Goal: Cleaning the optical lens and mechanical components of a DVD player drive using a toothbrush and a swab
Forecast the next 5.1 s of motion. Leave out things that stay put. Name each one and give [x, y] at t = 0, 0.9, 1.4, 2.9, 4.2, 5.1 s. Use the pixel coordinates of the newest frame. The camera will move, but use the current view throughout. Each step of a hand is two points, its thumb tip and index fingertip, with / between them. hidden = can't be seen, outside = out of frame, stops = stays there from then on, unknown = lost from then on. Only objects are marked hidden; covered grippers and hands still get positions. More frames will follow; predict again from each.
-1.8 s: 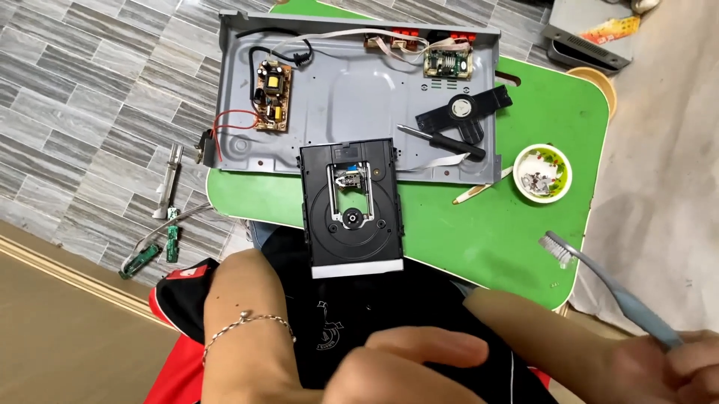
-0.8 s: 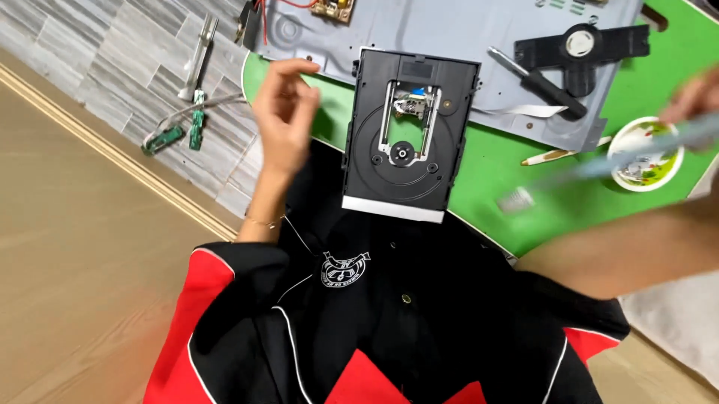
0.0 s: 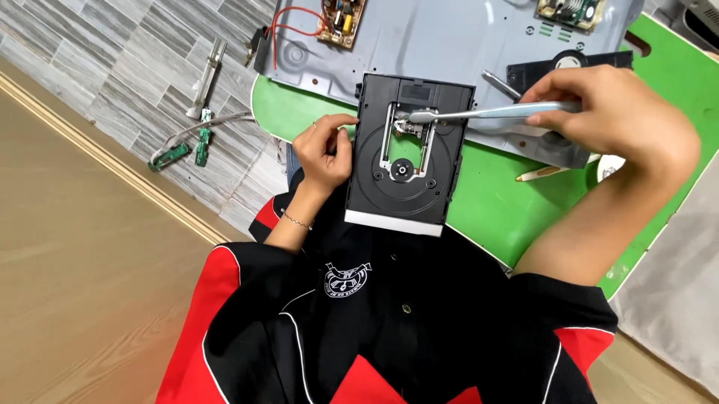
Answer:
grey-blue toothbrush: [500, 112] [496, 93] [532, 96] [553, 111] [473, 115] [506, 88]
right hand: [542, 122]/[533, 110] [539, 112]/[533, 97] [570, 117]/[568, 91] [589, 93]/[594, 72] [497, 68]/[511, 95] unknown

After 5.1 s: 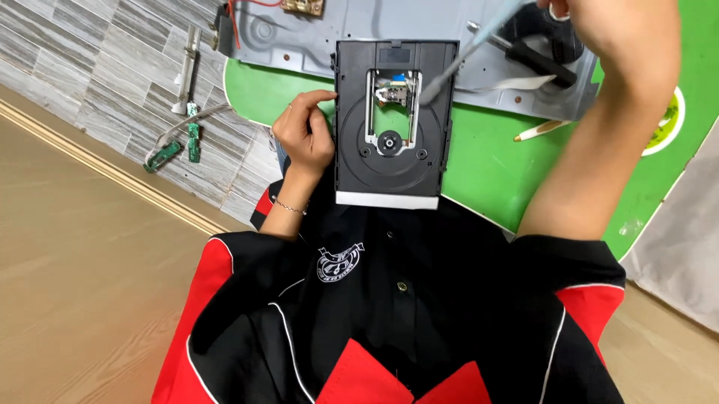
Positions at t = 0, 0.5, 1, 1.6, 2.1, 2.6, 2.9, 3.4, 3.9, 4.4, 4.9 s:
grey-blue toothbrush: [498, 41] [520, 18] [525, 22] [516, 25] [438, 34] [408, 82] [408, 80] [413, 71] [415, 66] [415, 45] [426, 11]
left hand: [312, 104]/[337, 97] [317, 115]/[334, 102] [319, 117]/[336, 104] [320, 119]/[336, 105] [318, 116]/[335, 103] [318, 118]/[334, 103] [317, 118]/[334, 104] [315, 115]/[333, 101] [319, 107]/[336, 93] stops

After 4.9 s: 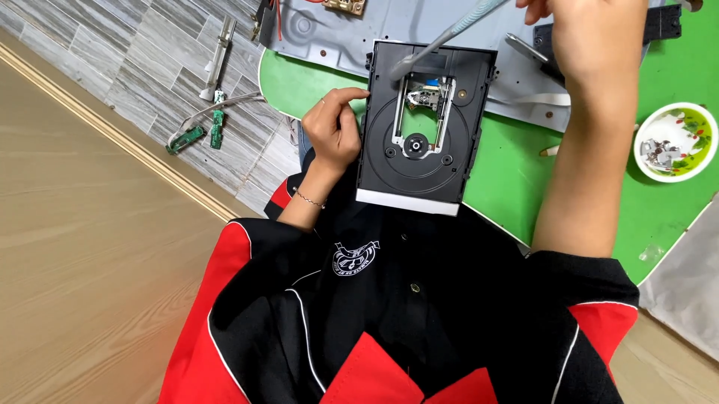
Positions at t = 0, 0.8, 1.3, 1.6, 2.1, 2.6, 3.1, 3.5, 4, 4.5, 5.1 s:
grey-blue toothbrush: [465, 22] [459, 70] [498, 93] [447, 85] [468, 78] [473, 78] [462, 78] [468, 71] [473, 60] [481, 69] [481, 61]
right hand: outside [497, 25]/[495, 45] [512, 47]/[519, 62] [468, 46]/[464, 48] [509, 26]/[506, 49] [523, 20]/[518, 48] [506, 27]/[499, 47] [519, 25]/[509, 43] [499, 5]/[504, 19] [493, 20]/[502, 33] [505, 9]/[518, 25]

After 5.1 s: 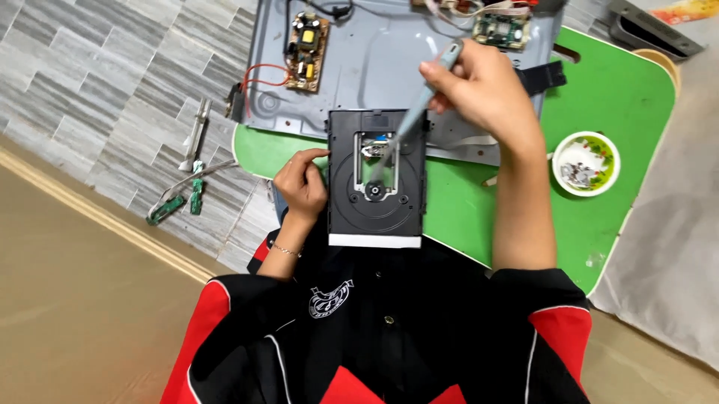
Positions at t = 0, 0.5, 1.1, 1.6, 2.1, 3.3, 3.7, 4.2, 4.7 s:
grey-blue toothbrush: [415, 112] [407, 119] [405, 94] [402, 145] [423, 80] [437, 73] [404, 68] [383, 76] [364, 120]
left hand: [310, 165]/[326, 153] [307, 165]/[322, 154] [302, 164]/[318, 152] [293, 155]/[317, 151] [292, 155]/[314, 151] [308, 148]/[331, 142] [302, 157]/[323, 148] [308, 163]/[322, 152] [307, 161]/[318, 150]
right hand: [422, 73]/[437, 82] [410, 87]/[417, 92] [414, 68]/[418, 65] [401, 118]/[407, 124] [429, 36]/[441, 55] [419, 56]/[412, 70] [420, 48]/[413, 58] [401, 48]/[407, 52] [371, 89]/[382, 92]

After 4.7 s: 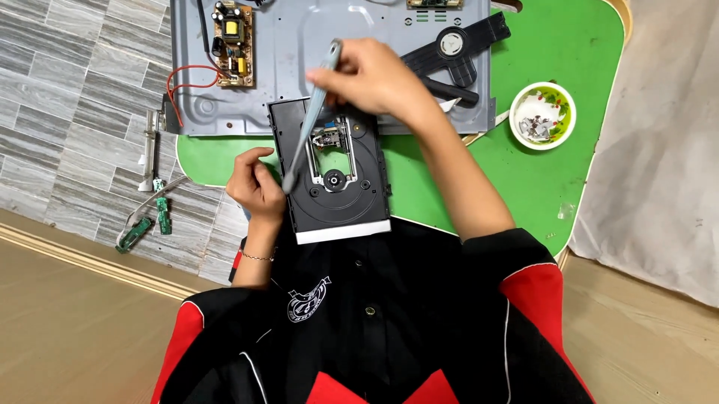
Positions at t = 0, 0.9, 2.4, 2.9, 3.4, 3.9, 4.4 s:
grey-blue toothbrush: [311, 114] [356, 142] [349, 177] [346, 185] [328, 168] [300, 166] [297, 166]
left hand: [259, 165]/[269, 151] [259, 165]/[272, 154] [252, 157]/[272, 149] [244, 161]/[264, 153] [258, 165]/[280, 160] stops
right hand: [312, 80]/[327, 81] [331, 98]/[344, 100] [308, 155]/[296, 146] [296, 153]/[304, 152] [307, 126]/[305, 125] [298, 130]/[294, 125] [294, 116]/[293, 105]

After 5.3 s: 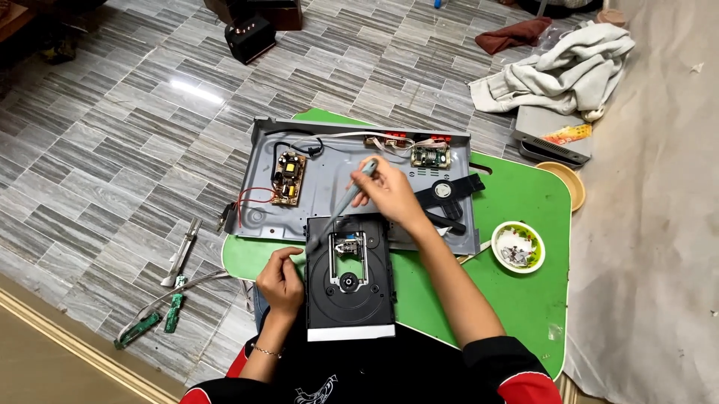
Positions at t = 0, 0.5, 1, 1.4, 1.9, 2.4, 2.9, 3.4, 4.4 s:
grey-blue toothbrush: [345, 202] [378, 180] [398, 219] [367, 273] [344, 254] [400, 199] [375, 298] [357, 248] [358, 232]
left hand: [283, 255]/[303, 252] [286, 255]/[304, 253] [294, 256]/[311, 256] [296, 253]/[312, 255] [299, 257]/[316, 258] [299, 261]/[310, 256] stops
right hand: [353, 173]/[357, 171] [389, 152]/[394, 153] [391, 185]/[398, 188] [357, 243]/[352, 240] [351, 223]/[349, 215] [412, 170]/[415, 173] [365, 275]/[361, 267] [360, 227]/[363, 223] [366, 201]/[367, 201]

